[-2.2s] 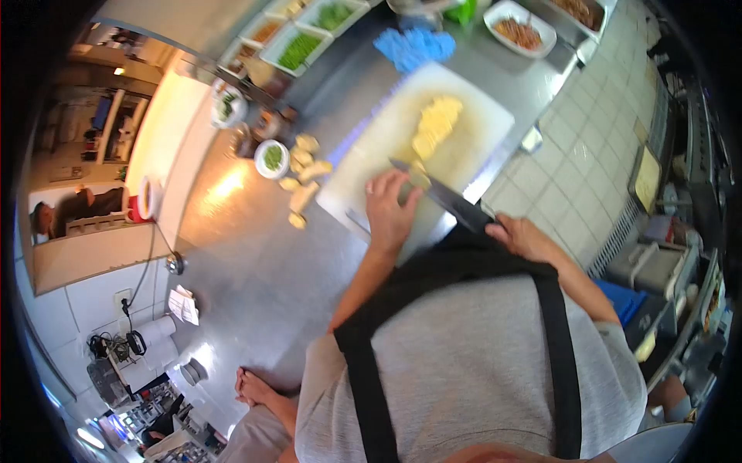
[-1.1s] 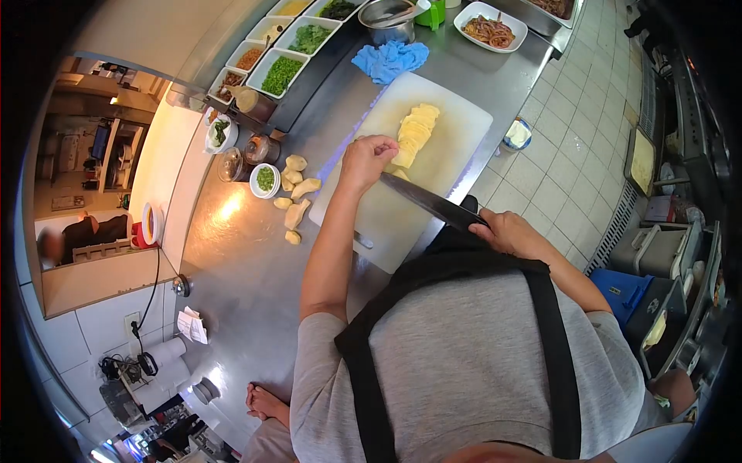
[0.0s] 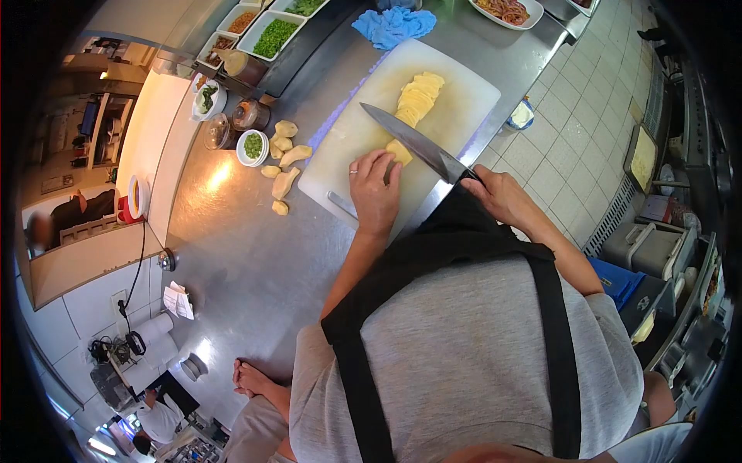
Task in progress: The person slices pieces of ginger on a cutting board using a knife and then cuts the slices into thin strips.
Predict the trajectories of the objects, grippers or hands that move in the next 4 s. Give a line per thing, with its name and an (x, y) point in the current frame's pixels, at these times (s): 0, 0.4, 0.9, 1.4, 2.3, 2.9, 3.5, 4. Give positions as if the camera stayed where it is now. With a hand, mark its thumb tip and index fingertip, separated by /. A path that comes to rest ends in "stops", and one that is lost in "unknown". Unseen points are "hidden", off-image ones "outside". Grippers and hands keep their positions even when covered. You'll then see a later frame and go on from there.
chef's knife with black handle: (423, 148) (420, 147) (418, 147) (417, 148) (408, 158) (414, 163) (423, 140) hidden
thin ginger slice: hidden hidden hidden hidden (402, 159) (401, 128) hidden hidden
left hand: (398, 166)/(391, 157) (398, 167)/(392, 156) (399, 165)/(393, 157) (399, 166)/(392, 156) (393, 164)/(386, 154) (389, 125)/(390, 118) (388, 161)/(382, 152) (400, 166)/(390, 157)
right hand: (464, 181)/(477, 182) (461, 177)/(473, 179) (455, 176)/(470, 181) (453, 178)/(466, 183) (445, 184)/(459, 187) (444, 185)/(460, 187) (458, 173)/(474, 175) unknown

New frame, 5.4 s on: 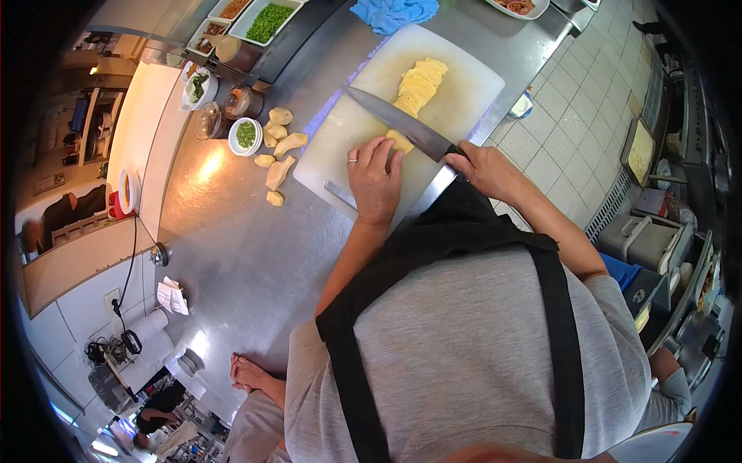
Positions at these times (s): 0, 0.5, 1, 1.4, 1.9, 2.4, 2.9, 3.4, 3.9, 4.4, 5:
chef's knife with black handle: (408, 126) (415, 136) (419, 140) (417, 141) (416, 143) (416, 146) (449, 171) (447, 171) (447, 171) (462, 138) (455, 94)
thin ginger slice: hidden hidden hidden hidden (398, 140) (397, 142) (385, 126) (385, 121) (404, 113) hidden hidden
left hand: (399, 154)/(392, 142) (400, 155)/(392, 142) (401, 155)/(393, 142) (400, 155)/(393, 143) (398, 154)/(392, 146) (396, 153)/(395, 150) (387, 144)/(381, 134) (371, 118)/(368, 110) (401, 107)/(401, 102) (394, 131)/(385, 122) (413, 152)/(394, 133)
right hand: (449, 157)/(463, 160) (453, 166)/(468, 171) (456, 170)/(469, 174) (454, 169)/(468, 173) (457, 173)/(472, 175) (453, 172)/(467, 172) (490, 199)/(507, 199) (491, 201)/(509, 200) (489, 204)/(505, 199) (503, 187)/(513, 193) (495, 134)/(498, 147)

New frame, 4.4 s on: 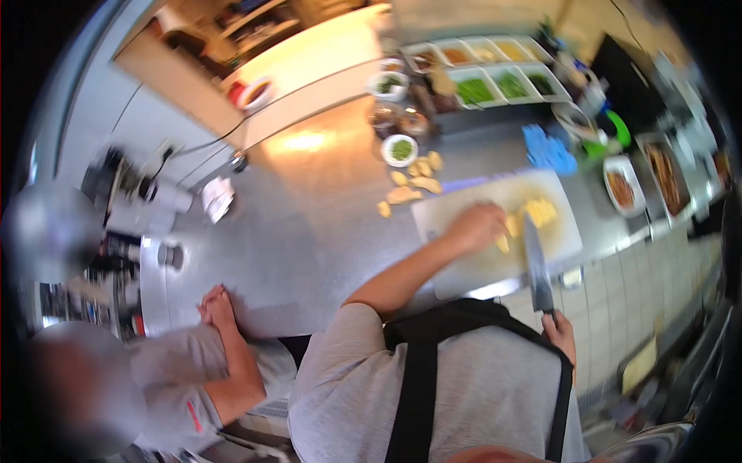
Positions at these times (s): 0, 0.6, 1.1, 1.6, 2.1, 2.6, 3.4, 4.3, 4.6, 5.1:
chef's knife with black handle: (538, 266) (556, 235) (521, 246) (520, 245) (519, 242) (517, 241) (517, 243) (513, 239) (513, 231) (511, 237)
left hand: (502, 232)/(500, 223) (503, 254)/(503, 233) stops
right hand: (543, 314)/(545, 323) (562, 275)/(557, 285) (540, 281)/(542, 279) (536, 280)/(538, 281) (536, 278)/(537, 280) (536, 277)/(535, 277) (534, 277)/(535, 280) (530, 274)/(534, 279) (529, 265)/(534, 272) (527, 272)/(530, 278)

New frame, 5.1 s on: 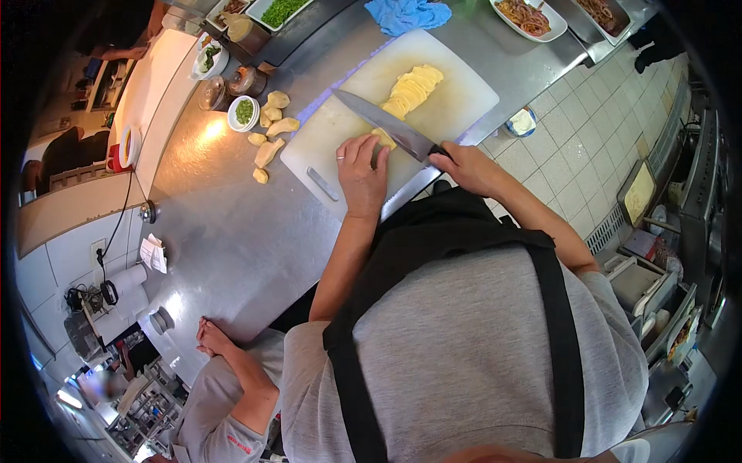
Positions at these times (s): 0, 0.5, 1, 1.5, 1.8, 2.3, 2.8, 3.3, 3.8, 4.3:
chef's knife with black handle: (394, 128) (399, 133) (404, 141) (417, 160) (425, 167) (425, 166) (423, 150) (439, 118) (456, 120) (449, 122)
peeled ginger chunk: (383, 139) (382, 140) (381, 141) (388, 138) (392, 136) (392, 136) (392, 136) (384, 140) (391, 118) (391, 119)
thin ginger slice: hidden hidden (384, 138) (382, 138) (378, 138) (391, 117) hidden hidden hidden hidden
right hand: (432, 159)/(445, 160) (435, 165)/(441, 166) (437, 173)/(446, 171) (455, 191)/(467, 195) (463, 195)/(477, 196) (461, 194)/(474, 194) (463, 185)/(476, 186) (472, 163)/(486, 166) (484, 166)/(498, 172) (482, 168)/(494, 172)

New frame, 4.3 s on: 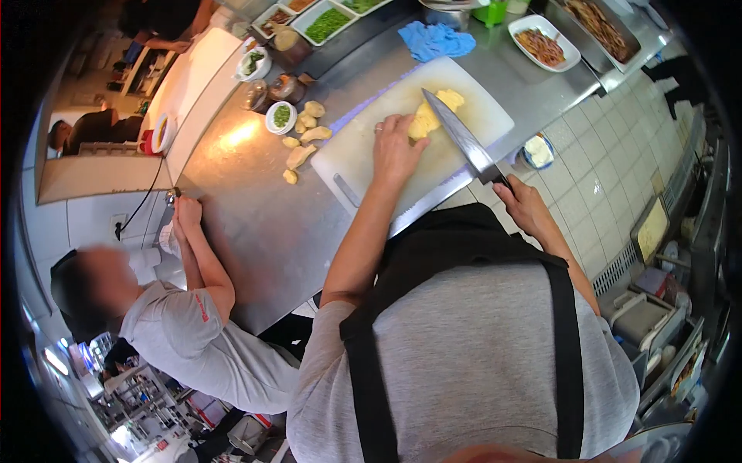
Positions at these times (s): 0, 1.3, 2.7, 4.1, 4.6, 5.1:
chef's knife with black handle: (467, 142) (426, 155) stops
peeled ginger chunk: (415, 133) (404, 158) stops
left hand: (426, 142)/(411, 118) (406, 170)/(398, 158) stops
right hand: (494, 185)/(506, 192) (458, 186)/(465, 188) stops

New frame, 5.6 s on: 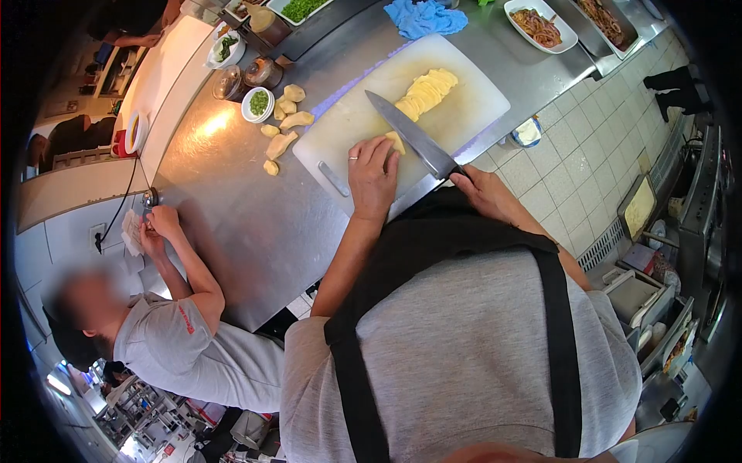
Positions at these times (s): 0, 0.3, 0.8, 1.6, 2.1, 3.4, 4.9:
chef's knife with black handle: (417, 140) (417, 140) (414, 140) (417, 145) (415, 147) (439, 174) (422, 148)
thin ginger slice: hidden hidden hidden hidden (396, 142) (383, 127) hidden
right hand: (452, 176)/(458, 175) (451, 175)/(458, 176) (449, 173)/(459, 178) (449, 178)/(459, 182) (449, 181)/(456, 183) (475, 205)/(488, 207) (456, 183)/(460, 182)

